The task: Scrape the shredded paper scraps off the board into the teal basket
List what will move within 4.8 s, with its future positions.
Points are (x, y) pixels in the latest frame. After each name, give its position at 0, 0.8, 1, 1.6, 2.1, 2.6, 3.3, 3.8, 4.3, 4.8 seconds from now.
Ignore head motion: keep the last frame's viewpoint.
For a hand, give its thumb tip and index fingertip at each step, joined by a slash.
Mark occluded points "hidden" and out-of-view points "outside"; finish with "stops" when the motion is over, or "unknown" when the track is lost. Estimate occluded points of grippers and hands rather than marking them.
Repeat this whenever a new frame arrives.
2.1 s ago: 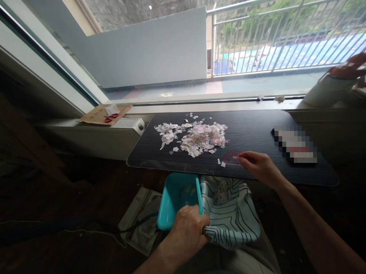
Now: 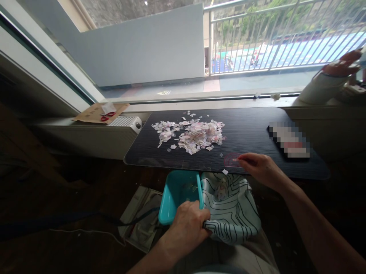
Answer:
teal plastic basket: (181, 196) (205, 194) (206, 194) (194, 194) (185, 194) (184, 194) (180, 194) (179, 194) (183, 194) (187, 194)
pale cloth with black stripes: (230, 208) (259, 219) (260, 218) (245, 212) (233, 209) (232, 207) (227, 205) (225, 205) (230, 206) (237, 208)
clear pink plastic scraper: (232, 161) (227, 155) (223, 163) (214, 144) (216, 147) (218, 146) (223, 157) (218, 142) (214, 144) (212, 149)
left hand: (208, 228)/(205, 227) (233, 242)/(225, 228) (232, 242)/(225, 228) (221, 236)/(215, 227) (211, 229)/(206, 225) (210, 228)/(206, 224) (205, 222)/(203, 220) (206, 221)/(202, 219) (209, 224)/(205, 220) (214, 226)/(209, 222)
right hand: (241, 163)/(238, 163) (233, 157)/(230, 156) (231, 163)/(228, 163) (220, 147)/(218, 147) (222, 148)/(220, 149) (223, 147)/(221, 148) (230, 157)/(228, 159) (225, 145)/(222, 144) (221, 147)/(219, 147) (220, 148)/(218, 149)

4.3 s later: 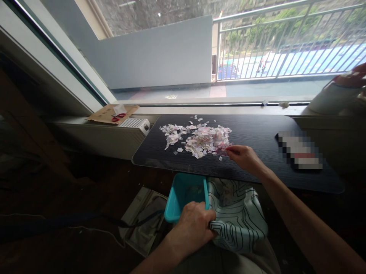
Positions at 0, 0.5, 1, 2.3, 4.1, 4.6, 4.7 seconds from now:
teal plastic basket: (188, 197) (192, 198) (201, 198) (202, 198) hidden hidden hidden
pale cloth with black stripes: (236, 213) (243, 217) (253, 223) (255, 222) hidden hidden hidden
clear pink plastic scraper: (221, 149) (219, 154) (210, 161) (212, 165) (163, 123) (192, 123) (204, 122)
left hand: (213, 231)/(210, 227) (219, 234)/(214, 229) (231, 246)/(223, 233) (233, 245)/(223, 232) unknown
right hand: (227, 152)/(225, 152) (227, 153)/(224, 155) (217, 161)/(214, 162) (220, 168)/(217, 169) (170, 119)/(167, 122) (198, 121)/(194, 124) (210, 120)/(207, 122)

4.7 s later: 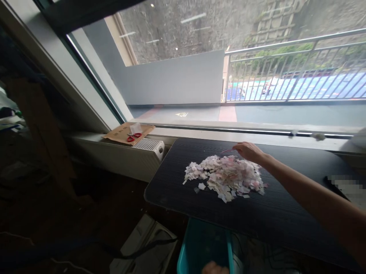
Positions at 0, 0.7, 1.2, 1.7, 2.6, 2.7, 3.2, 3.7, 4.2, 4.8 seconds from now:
teal plastic basket: hidden (247, 266) outside outside outside outside outside outside outside outside
clear pink plastic scraper: (228, 151) (288, 194) (280, 197) (287, 209) (284, 218) (279, 219) (285, 232) (301, 228) (293, 213) (296, 223)
pile of shredded paper scraps: (227, 176) (238, 184) (241, 187) (244, 191) (248, 190) stops
right hand: (236, 149)/(231, 151) (305, 196)/(294, 193) (298, 205)/(286, 198) (300, 219)/(287, 211) (300, 230)/(289, 224) (299, 230)/(288, 225) (307, 244)/(295, 238) (321, 244)/(309, 235) (311, 224)/(299, 216) (315, 238)/(302, 230)

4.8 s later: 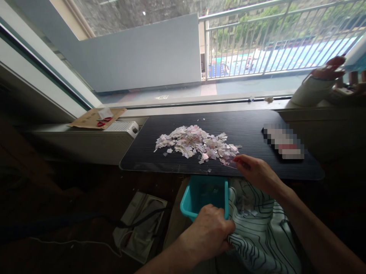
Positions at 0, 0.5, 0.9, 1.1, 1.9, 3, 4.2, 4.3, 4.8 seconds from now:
teal plastic basket: (205, 199) (203, 198) (204, 199) (204, 199) (205, 198) (202, 198) (194, 197) stops
pale cloth with black stripes: (261, 223) (258, 222) (260, 224) (259, 224) (261, 223) (256, 221) (244, 214) stops
clear pink plastic scraper: (229, 160) (219, 171) (235, 160) (234, 162) (224, 165) (230, 159) (240, 164) (241, 167) (243, 167)
left hand: (234, 249)/(225, 235) (231, 249)/(223, 233) (233, 247)/(225, 235) (232, 248)/(225, 234) (235, 248)/(226, 234) (230, 246)/(223, 233) (219, 235)/(215, 225) (218, 234)/(214, 224) (220, 232)/(215, 224)
right hand: (237, 165)/(233, 163) (230, 171)/(226, 172) (245, 163)/(242, 160) (244, 164)/(239, 162) (233, 166)/(229, 166) (239, 161)/(236, 160) (250, 165)/(245, 164) (250, 167)/(245, 165) (254, 171)/(250, 171)

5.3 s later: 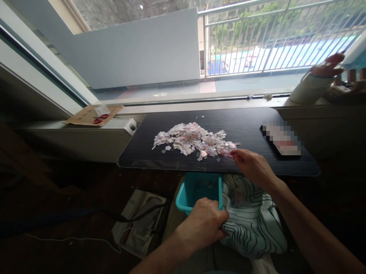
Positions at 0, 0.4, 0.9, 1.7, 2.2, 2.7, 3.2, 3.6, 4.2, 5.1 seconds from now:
teal plastic basket: (200, 193) (202, 194) (205, 193) (202, 193) (203, 193) (194, 193) stops
pale cloth with black stripes: (252, 214) (255, 215) (259, 216) (255, 214) (256, 217) (245, 210) stops
clear pink plastic scraper: (227, 154) (224, 155) (228, 162) (241, 154) (222, 171) (241, 155) (235, 154) (242, 155) (245, 156) (241, 155)
left hand: (227, 237)/(220, 223) (229, 237)/(222, 223) (233, 237)/(225, 223) (230, 235)/(223, 223) (230, 236)/(224, 221) (220, 228)/(215, 220) (217, 226)/(213, 220) stops
right hand: (236, 157)/(230, 154) (233, 159)/(228, 157) (237, 166)/(232, 163) (249, 157)/(246, 154) (234, 172)/(228, 172) (250, 158)/(245, 156) (246, 157)/(242, 155) (250, 159)/(246, 157) stops

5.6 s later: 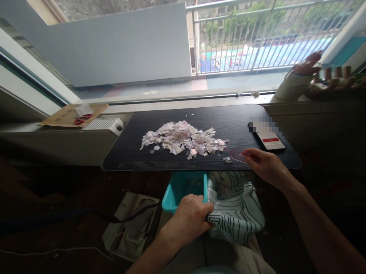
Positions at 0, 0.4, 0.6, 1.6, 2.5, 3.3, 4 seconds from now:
teal plastic basket: (185, 193) (186, 192) (186, 192) (202, 191) (212, 190) stops
pale cloth with black stripes: (234, 205) (235, 205) (235, 205) (252, 213) (263, 212) (266, 218) (266, 214)
clear pink plastic scraper: (237, 156) (239, 165) (238, 160) (232, 161) (225, 161) (227, 168) (227, 162)
left hand: (210, 222)/(207, 217) (211, 221)/(208, 217) (211, 222)/(207, 217) (227, 230)/(221, 219) (237, 231)/(230, 218) stops
right hand: (247, 158)/(244, 157) (248, 165)/(245, 165) (248, 164)/(244, 163) (240, 161)/(237, 160) (235, 165)/(230, 165) (239, 170)/(234, 171) (235, 164)/(233, 165)

